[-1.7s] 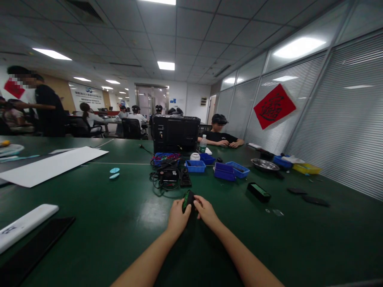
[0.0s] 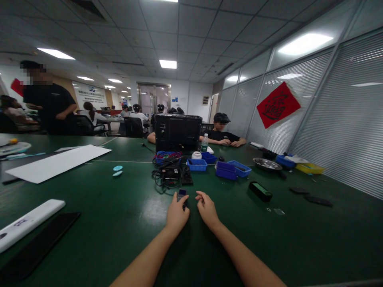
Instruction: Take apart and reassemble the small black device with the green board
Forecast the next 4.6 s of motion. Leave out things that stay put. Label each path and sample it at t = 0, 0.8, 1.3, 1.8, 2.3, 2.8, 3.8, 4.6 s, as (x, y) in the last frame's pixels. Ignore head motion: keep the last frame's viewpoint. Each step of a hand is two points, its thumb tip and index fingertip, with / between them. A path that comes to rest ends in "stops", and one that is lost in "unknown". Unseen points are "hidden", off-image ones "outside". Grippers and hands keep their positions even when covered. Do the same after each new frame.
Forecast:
small black device casing: (182, 199) (147, 197) (114, 194) (120, 195) (126, 195) (144, 198) (186, 198) (212, 194)
left hand: (185, 209)/(188, 196) (148, 203)/(139, 187) (120, 198)/(107, 189) unknown
right hand: (201, 203)/(197, 192) (198, 202)/(194, 199) (197, 202)/(193, 200) (197, 204)/(192, 204) (196, 204)/(191, 205) (195, 205)/(190, 205) (191, 202)/(191, 193) (213, 201)/(218, 190)

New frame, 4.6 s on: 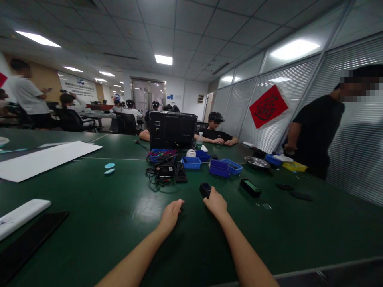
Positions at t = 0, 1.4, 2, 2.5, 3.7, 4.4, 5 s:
small black device casing: (206, 191) (197, 194) (197, 200) (197, 200) (198, 201) (201, 198) (200, 197)
green circuit board with small screen: hidden (216, 190) (215, 191) (218, 190) (222, 190) (207, 185) (200, 193)
left hand: (180, 200)/(184, 202) (192, 206)/(190, 194) (197, 213)/(199, 204) (196, 215)/(199, 205) (198, 218)/(202, 207) (202, 226)/(209, 217) (202, 227)/(209, 218)
right hand: (206, 197)/(211, 187) (203, 193)/(196, 194) (216, 188)/(218, 188) (219, 192)/(221, 191) (220, 190)/(227, 191) (209, 187)/(209, 186) (201, 197)/(203, 193)

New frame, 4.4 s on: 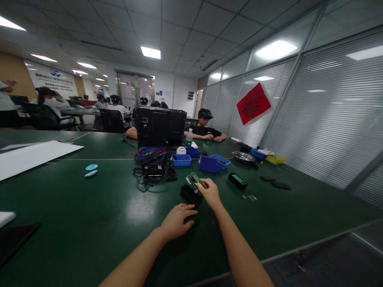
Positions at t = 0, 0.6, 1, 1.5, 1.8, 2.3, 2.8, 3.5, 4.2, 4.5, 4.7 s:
small black device casing: (191, 195) (190, 194) (189, 194) (189, 194) (198, 188) (202, 187) (197, 189) (188, 188) (181, 189) (182, 192) (183, 192)
green circuit board with small screen: (196, 182) (190, 190) (191, 191) (189, 192) (198, 186) (201, 186) hidden hidden hidden hidden hidden
left hand: (192, 223)/(199, 213) (192, 224)/(199, 214) (192, 224)/(198, 214) (192, 224)/(198, 214) (192, 223)/(198, 214) (192, 224)/(198, 215) (189, 217)/(194, 208) (174, 200)/(175, 193) (172, 199)/(173, 192) stops
right hand: (198, 184)/(199, 182) (191, 194)/(193, 190) (190, 194)/(192, 190) (189, 198)/(194, 194) (197, 192)/(203, 190) (203, 187)/(206, 183) (197, 194)/(201, 183) (191, 196)/(192, 182) (177, 203)/(176, 190) (191, 189)/(188, 181) (190, 189)/(188, 182)

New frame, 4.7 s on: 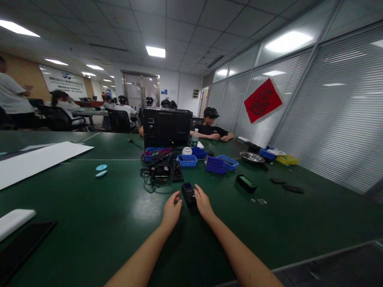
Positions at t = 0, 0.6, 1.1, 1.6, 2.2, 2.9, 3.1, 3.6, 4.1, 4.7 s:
small black device casing: (189, 195) (173, 195) (151, 198) (115, 197) (113, 195) (110, 200) (110, 200) (110, 200) (114, 196) (140, 199)
left hand: (180, 200)/(180, 192) (177, 201)/(170, 188) (154, 203)/(145, 192) (119, 201)/(110, 192) (118, 197)/(106, 193) (185, 233)/(183, 206) (174, 205)/(174, 191) (173, 232)/(181, 219) (119, 201)/(108, 196) (143, 204)/(136, 194)
right hand: (196, 191)/(194, 184) (185, 203)/(177, 197) (184, 202)/(178, 201) (183, 202)/(178, 201) (191, 192)/(188, 198) (191, 183)/(172, 179) (175, 196)/(154, 192) (187, 175)/(181, 180) (187, 198)/(185, 199) (187, 197)/(185, 198)

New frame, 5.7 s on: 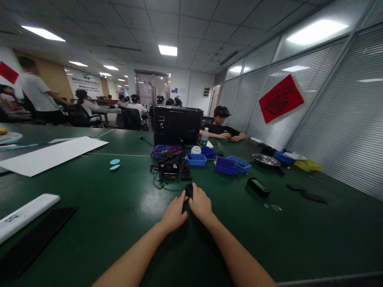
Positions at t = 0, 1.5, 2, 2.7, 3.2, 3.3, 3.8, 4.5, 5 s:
small black device casing: (189, 192) (235, 181) (206, 182) (195, 195) (198, 194) (201, 197) (203, 198) (202, 198) (205, 195)
green circuit board with small screen: hidden (215, 192) (215, 190) (214, 187) (215, 187) (217, 188) (221, 188) (221, 185) (218, 187)
left hand: (184, 213)/(185, 191) (183, 208)/(184, 191) (183, 209)/(184, 193) (183, 209)/(186, 195) (199, 209)/(200, 205) (202, 210)/(204, 206) (200, 213)/(205, 202) (200, 214)/(204, 202) (204, 223)/(211, 205)
right hand: (192, 198)/(194, 184) (239, 176)/(237, 179) (207, 183)/(205, 182) (213, 187)/(213, 191) (215, 192)/(217, 186) (216, 190)/(219, 189) (218, 190)/(223, 186) stops

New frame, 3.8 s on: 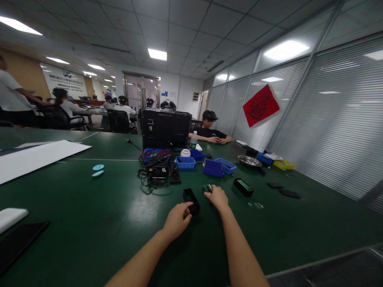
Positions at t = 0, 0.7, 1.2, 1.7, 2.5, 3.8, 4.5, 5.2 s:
green circuit board with small screen: (209, 190) (208, 187) (206, 189) (197, 188) (194, 188) (192, 192) stops
left hand: (189, 216)/(193, 205) (188, 217)/(193, 205) (192, 226)/(199, 207) (194, 228)/(202, 216) (194, 227)/(200, 217) (194, 227)/(200, 217) (194, 227)/(200, 217) (185, 212)/(190, 204)
right hand: (206, 192)/(211, 188) (208, 189)/(212, 190) (207, 190)/(210, 191) (198, 192)/(199, 186) (195, 192)/(196, 188) (193, 197)/(194, 192) (192, 200)/(194, 193) (190, 198)/(195, 194)

